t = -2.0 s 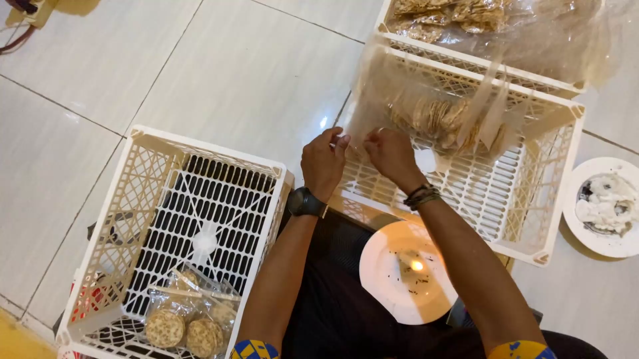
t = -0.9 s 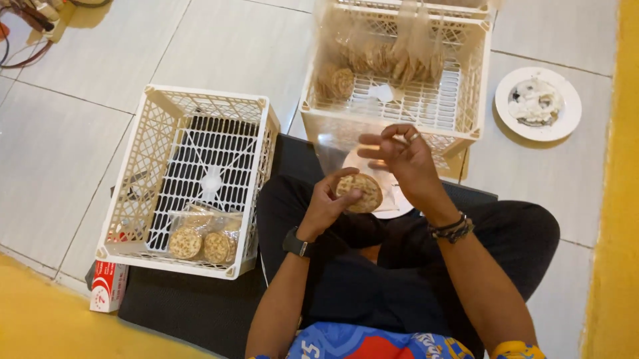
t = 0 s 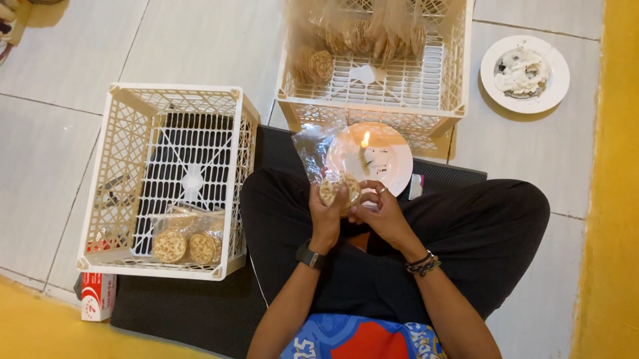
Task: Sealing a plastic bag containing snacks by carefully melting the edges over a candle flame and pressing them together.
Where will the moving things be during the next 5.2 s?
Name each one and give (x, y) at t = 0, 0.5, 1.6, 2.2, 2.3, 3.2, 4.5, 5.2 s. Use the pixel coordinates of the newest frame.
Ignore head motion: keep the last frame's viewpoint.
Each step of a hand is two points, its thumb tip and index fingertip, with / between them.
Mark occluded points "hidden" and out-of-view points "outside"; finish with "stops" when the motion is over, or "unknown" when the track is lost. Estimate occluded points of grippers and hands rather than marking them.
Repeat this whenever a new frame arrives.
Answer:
clear plastic bag of round crackers: (336, 185) (341, 185) (335, 188) (337, 190) (335, 189) (348, 189) (354, 199) (349, 193)
left hand: (347, 187)/(333, 173) (349, 192)/(339, 180) (334, 192)/(326, 180) (346, 195)/(331, 175) (345, 194)/(330, 175) (349, 194)/(333, 177) (361, 199)/(352, 179) (350, 188)/(342, 174)
right hand: (351, 208)/(359, 185) (353, 211)/(365, 191) (353, 201)/(358, 184) (354, 200)/(363, 205) (353, 201)/(361, 200) (358, 203)/(371, 195) (368, 218)/(377, 211) (369, 219)/(379, 222)

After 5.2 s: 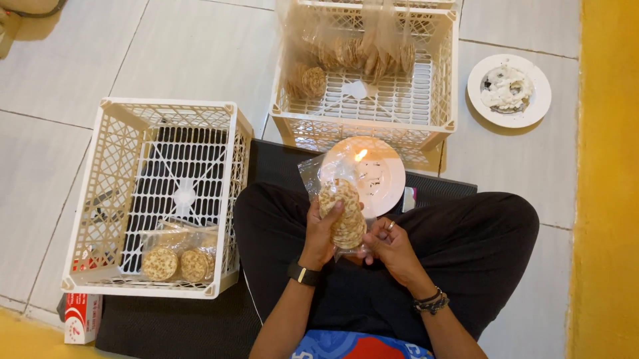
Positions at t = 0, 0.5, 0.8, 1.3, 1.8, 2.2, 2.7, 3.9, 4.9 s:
clear plastic bag of round crackers: (342, 207) (356, 228) (358, 235) (365, 236) (367, 225) (372, 226) (366, 231) (335, 229) (359, 264)
left hand: (343, 202)/(335, 188) (356, 226)/(348, 196) (356, 223)/(356, 202) (364, 221)/(363, 201) (377, 215)/(368, 190) (381, 221)/(373, 194) (376, 224)/(368, 192) (341, 220)/(334, 196) (369, 262)/(359, 224)
right hand: (363, 233)/(373, 236) (362, 225)/(357, 208) (366, 229)/(365, 217) (376, 216)/(372, 205) (389, 201)/(392, 193) (411, 173)/(411, 163) (382, 190)/(378, 183) (362, 199)/(367, 195) (397, 200)/(387, 196)

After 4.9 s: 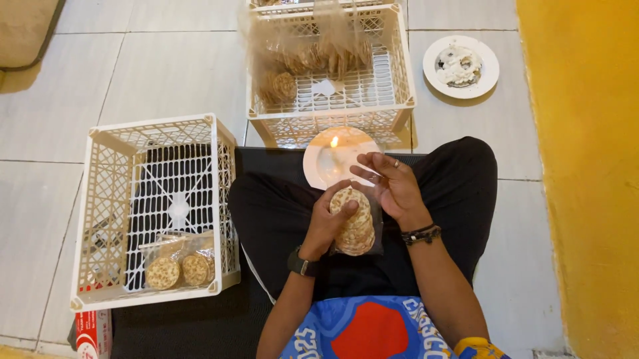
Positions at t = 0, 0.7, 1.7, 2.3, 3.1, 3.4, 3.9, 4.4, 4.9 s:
clear plastic bag of round crackers: (352, 214) (357, 217) (353, 201) (351, 202) (348, 207) (346, 211) stops
left hand: (359, 205)/(349, 182) (362, 211)/(355, 192) (356, 193)/(350, 180) (355, 194)/(348, 181) (318, 165)/(326, 158) (320, 163)/(327, 160) (314, 164)/(308, 153) (319, 170)/(333, 169) (309, 161)/(315, 154)
right hand: (379, 154)/(370, 154) (376, 159)/(368, 160) (374, 170)/(361, 154) (377, 181)/(372, 154) (356, 209)/(358, 192) (353, 213)/(355, 197) (353, 209)/(356, 194) (351, 213)/(355, 198) (355, 219)/(357, 200)

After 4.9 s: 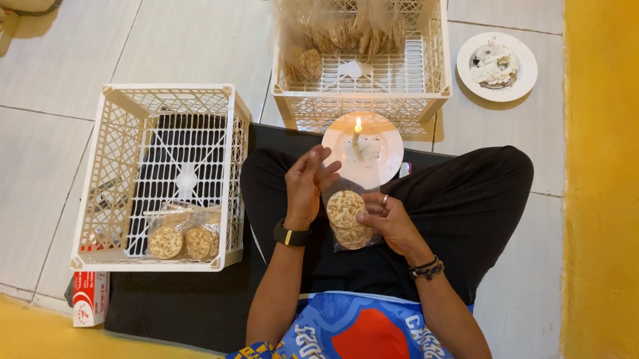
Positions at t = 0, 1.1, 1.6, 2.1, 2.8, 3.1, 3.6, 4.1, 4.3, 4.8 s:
clear plastic bag of round crackers: (349, 211) (351, 207) (348, 201) (354, 203) (351, 196) (349, 194) (346, 196) (360, 207) stops
left hand: (313, 155)/(320, 146) (358, 194)/(343, 167) (350, 187)/(327, 164) (358, 192)/(331, 167) (354, 187)/(338, 169) (350, 187)/(335, 169) (346, 186)/(331, 164) (363, 195)/(352, 168) (359, 188)/(352, 167) (357, 186)/(344, 163)
right hand: (357, 218)/(360, 199) (352, 215)/(360, 198) (351, 224)/(360, 196) (355, 214)/(363, 199) (352, 215)/(357, 207) (355, 224)/(356, 217) (360, 238)/(357, 219) (372, 198)/(379, 184) (371, 198)/(376, 186) (366, 216)/(373, 195)

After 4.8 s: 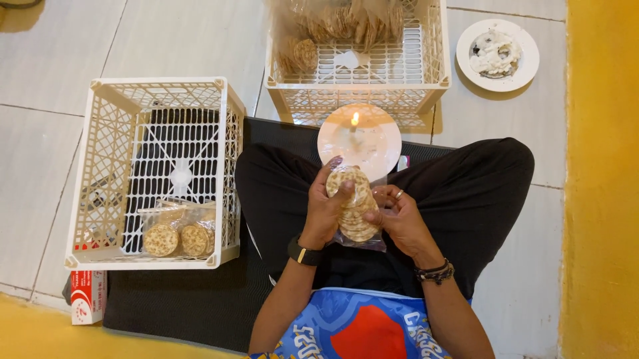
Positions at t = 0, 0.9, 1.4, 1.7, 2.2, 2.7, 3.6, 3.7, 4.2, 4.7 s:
clear plastic bag of round crackers: (353, 201) (353, 198) (350, 196) (350, 196) (348, 192) (343, 192) (351, 197) stops
left hand: (353, 183)/(340, 159) (352, 187)/(332, 156) (350, 190)/(329, 158) (353, 192)/(336, 163) (350, 189)/(339, 169) (343, 184)/(331, 164) (346, 191)/(338, 165) (342, 190)/(333, 165) (343, 189)/(337, 167) (342, 185)/(340, 166)
right hand: (363, 213)/(371, 191) (363, 215)/(370, 197) (354, 227)/(364, 195) (354, 220)/(365, 199) (354, 221)/(364, 198) (363, 216)/(372, 209) (364, 219)/(370, 202) (364, 222)/(370, 206) (356, 233)/(367, 205) (372, 228)/(377, 201)

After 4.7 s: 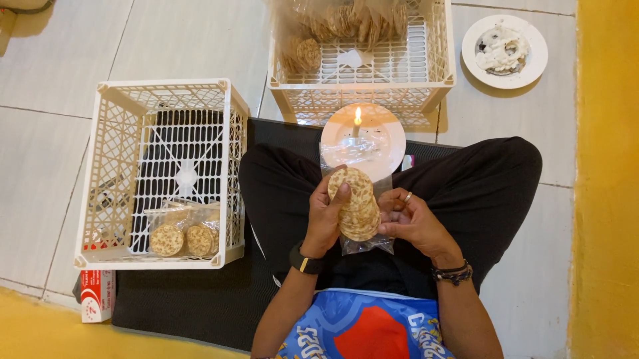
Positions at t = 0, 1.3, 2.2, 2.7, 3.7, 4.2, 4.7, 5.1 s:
clear plastic bag of round crackers: (355, 199) (360, 203) (374, 217) stops
left hand: (345, 185)/(343, 166) (344, 162)/(345, 153) (357, 169)/(355, 165) (354, 164)/(354, 157) (348, 165)/(351, 164) (347, 167)/(349, 165) (354, 169)/(348, 164) (357, 172)/(349, 168)
right hand: (375, 229)/(380, 202) (389, 158)/(389, 153) (395, 166)/(396, 163) (394, 163)/(397, 156) (397, 162)/(396, 159) (398, 164)/(394, 160) (391, 166)/(391, 159) (380, 169)/(380, 157)

